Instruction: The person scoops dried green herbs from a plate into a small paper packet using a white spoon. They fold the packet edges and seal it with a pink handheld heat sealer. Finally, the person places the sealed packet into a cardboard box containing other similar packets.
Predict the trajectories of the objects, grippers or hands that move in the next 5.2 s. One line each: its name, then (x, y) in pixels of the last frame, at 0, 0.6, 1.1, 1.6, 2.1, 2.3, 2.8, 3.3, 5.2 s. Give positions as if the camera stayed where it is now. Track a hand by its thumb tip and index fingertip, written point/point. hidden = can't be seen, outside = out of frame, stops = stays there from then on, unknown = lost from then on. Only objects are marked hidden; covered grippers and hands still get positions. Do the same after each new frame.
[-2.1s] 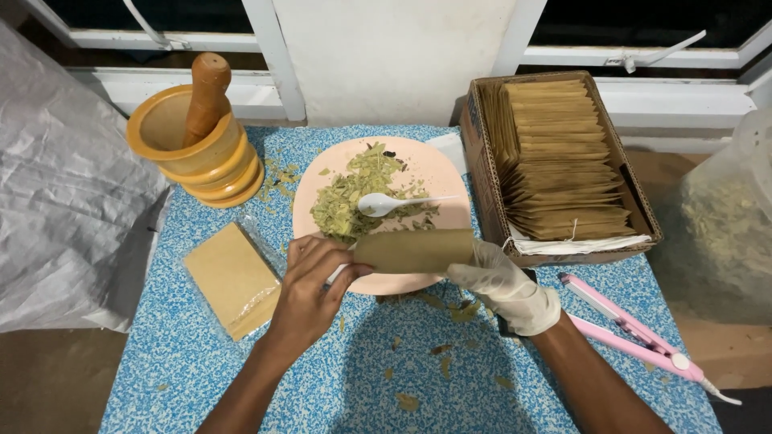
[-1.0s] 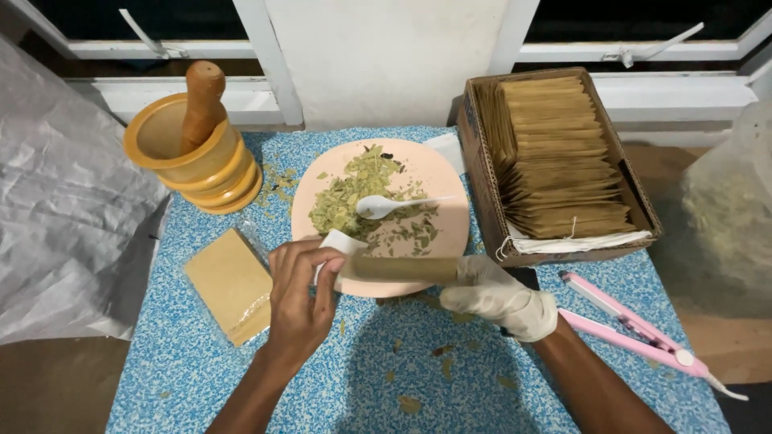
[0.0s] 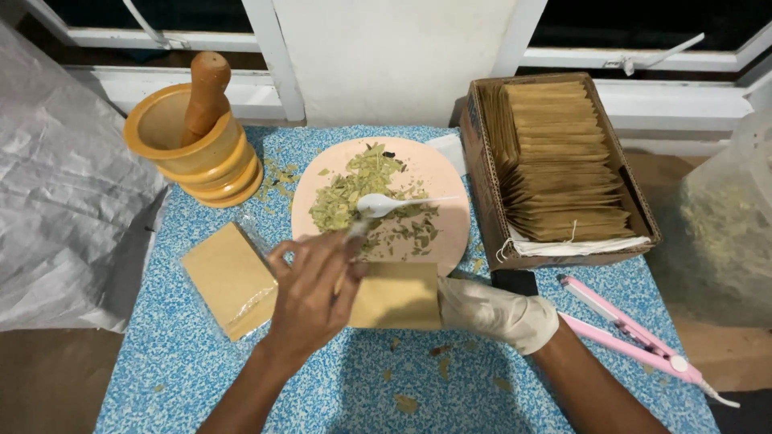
brown paper packet: (388, 295) (382, 310) (378, 307) (377, 296) (373, 292) (366, 284) (379, 302) (390, 313) (365, 279)
white tea bag: (357, 233) (403, 266) (415, 264) (409, 256) (403, 251) (393, 245) (412, 262) (424, 273) (429, 269)
left hand: (357, 265)/(360, 244) (421, 368)/(406, 262) (424, 356)/(409, 268) (417, 337)/(400, 263) (415, 320)/(399, 255) (410, 309)/(389, 249) (422, 346)/(402, 270) (425, 359)/(416, 277) (412, 309)/(371, 240)
right hand: (496, 299)/(471, 309) (486, 302)/(465, 308) (480, 307)/(464, 312) (456, 293)/(443, 298) (426, 296)/(415, 305) (417, 289)/(407, 300) (420, 272)/(419, 237) (419, 280)/(409, 269) (414, 283)/(387, 257)

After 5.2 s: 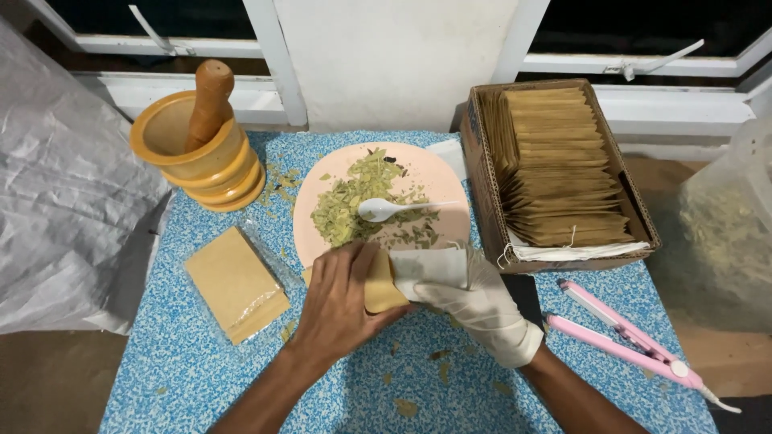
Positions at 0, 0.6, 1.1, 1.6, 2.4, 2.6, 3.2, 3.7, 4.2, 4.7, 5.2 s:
left hand: (412, 312)/(372, 243) (411, 318)/(376, 245) (410, 314)/(374, 243) (408, 308)/(381, 245) (410, 315)/(384, 247) (410, 315)/(385, 247) (410, 317)/(387, 248) (411, 316)/(389, 250) (410, 321)/(389, 250) (413, 328)/(391, 252) (417, 326)/(394, 252)
right hand: (413, 285)/(387, 259) (412, 286)/(392, 262) (419, 284)/(408, 260) (407, 276)/(413, 254) (430, 266)/(424, 247) (431, 268)/(426, 249) (422, 269)/(427, 246) (421, 263)/(428, 246) (424, 273)/(427, 243) (418, 283)/(414, 260) (416, 283)/(434, 284)

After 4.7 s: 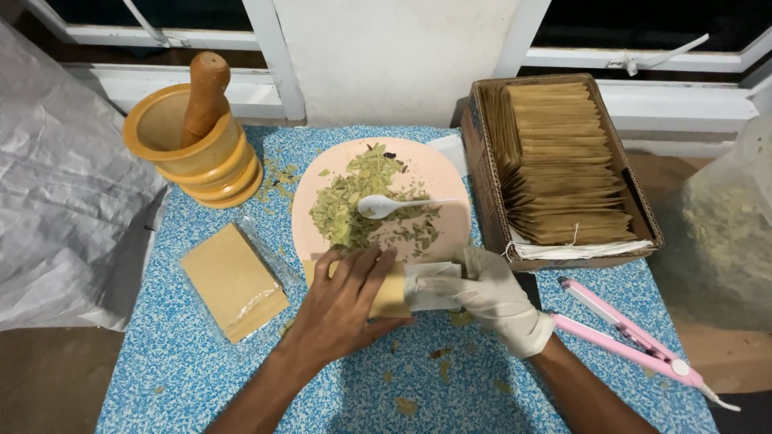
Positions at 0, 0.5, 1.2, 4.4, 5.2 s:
brown paper packet: (367, 288) (370, 287) (373, 289) (384, 308) (389, 315)
left hand: (414, 327)/(391, 250) (417, 325)/(395, 251) (419, 327)/(396, 250) (417, 361)/(413, 273) (419, 368)/(419, 290)
right hand: (420, 282)/(415, 258) (417, 282)/(436, 283) (417, 279)/(426, 279) (442, 302)/(439, 293) (436, 350)/(418, 297)

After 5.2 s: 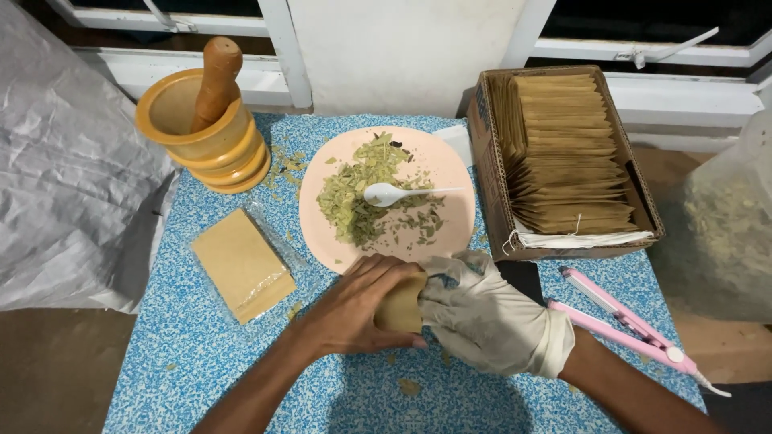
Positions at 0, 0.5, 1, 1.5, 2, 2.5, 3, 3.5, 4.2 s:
left hand: (422, 351)/(422, 276) (424, 350)/(423, 277) (422, 354)/(423, 277) (427, 356)/(425, 278) (424, 351)/(424, 273) (423, 345)/(422, 266) (423, 345)/(422, 266) (420, 343)/(419, 262) (417, 337)/(409, 254)
right hand: (438, 335)/(421, 283) (457, 282)/(450, 258) (458, 283)/(441, 252) (453, 288)/(437, 252) (460, 273)/(435, 247) (470, 262)/(437, 245) (459, 257)/(422, 248) (469, 299)/(452, 237) (453, 281)/(435, 269)

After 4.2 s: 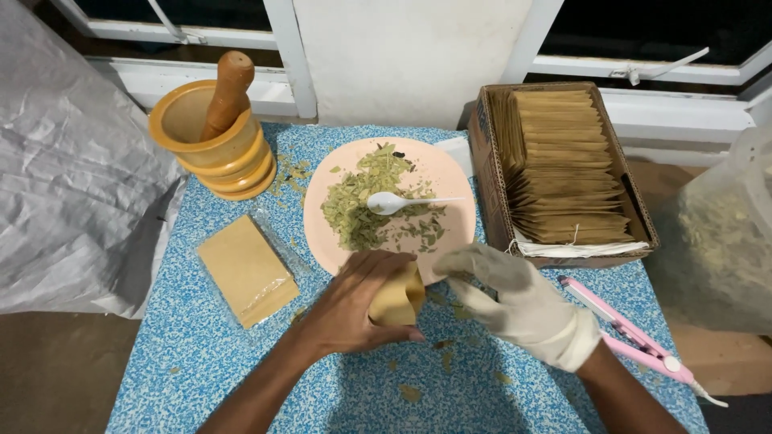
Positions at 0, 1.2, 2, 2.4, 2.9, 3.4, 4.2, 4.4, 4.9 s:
brown paper packet: (392, 297) (381, 285) (409, 285) (412, 294) (411, 292) (414, 291) (407, 286) (402, 279) (399, 279)
left hand: (418, 343)/(411, 261) (419, 332)/(401, 242) (406, 278)/(397, 269) (396, 274)/(392, 286) (406, 260)/(386, 296) (403, 261)/(395, 283) (397, 270)/(395, 267) (386, 264)/(389, 258) (383, 262)/(387, 256)
right hand: (453, 288)/(436, 276) (417, 289)/(415, 291) (410, 276)/(415, 253) (407, 276)/(406, 263) (427, 275)/(426, 268) (435, 282)/(427, 269) (438, 266)/(432, 267) (486, 299)/(482, 289) (566, 341)/(596, 284)

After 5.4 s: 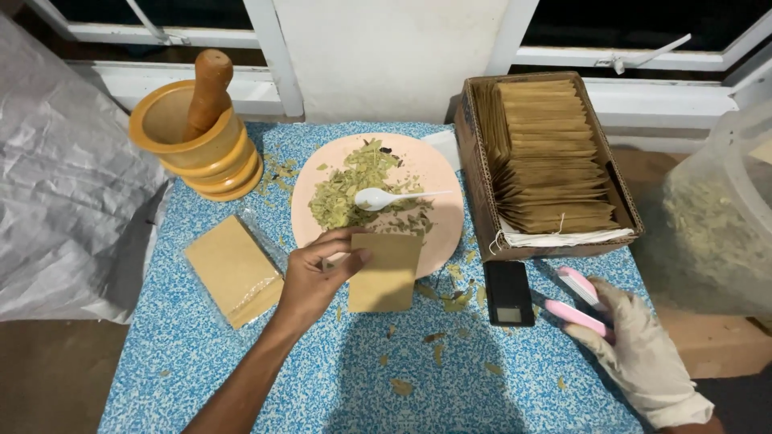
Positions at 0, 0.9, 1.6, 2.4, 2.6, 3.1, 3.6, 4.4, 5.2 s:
brown paper packet: (385, 272) (379, 279) (393, 291) stops
pink handheld heat sealer: (603, 323) (448, 253) (433, 268) stops
left hand: (366, 255)/(370, 245) (364, 251)/(371, 249) (383, 276)/(388, 255) (386, 281)/(392, 263) (386, 281)/(393, 262) (386, 282)/(393, 261) (384, 282)/(393, 261) (385, 281)/(394, 261) (385, 274)/(391, 261)
right hand: (572, 329)/(582, 279) (416, 264)/(420, 249) (402, 291)/(428, 258) (405, 289)/(438, 273) (405, 290)/(443, 280) (409, 287)/(438, 275) (408, 289)/(436, 274) (404, 290)/(432, 271) (409, 282)/(444, 279)

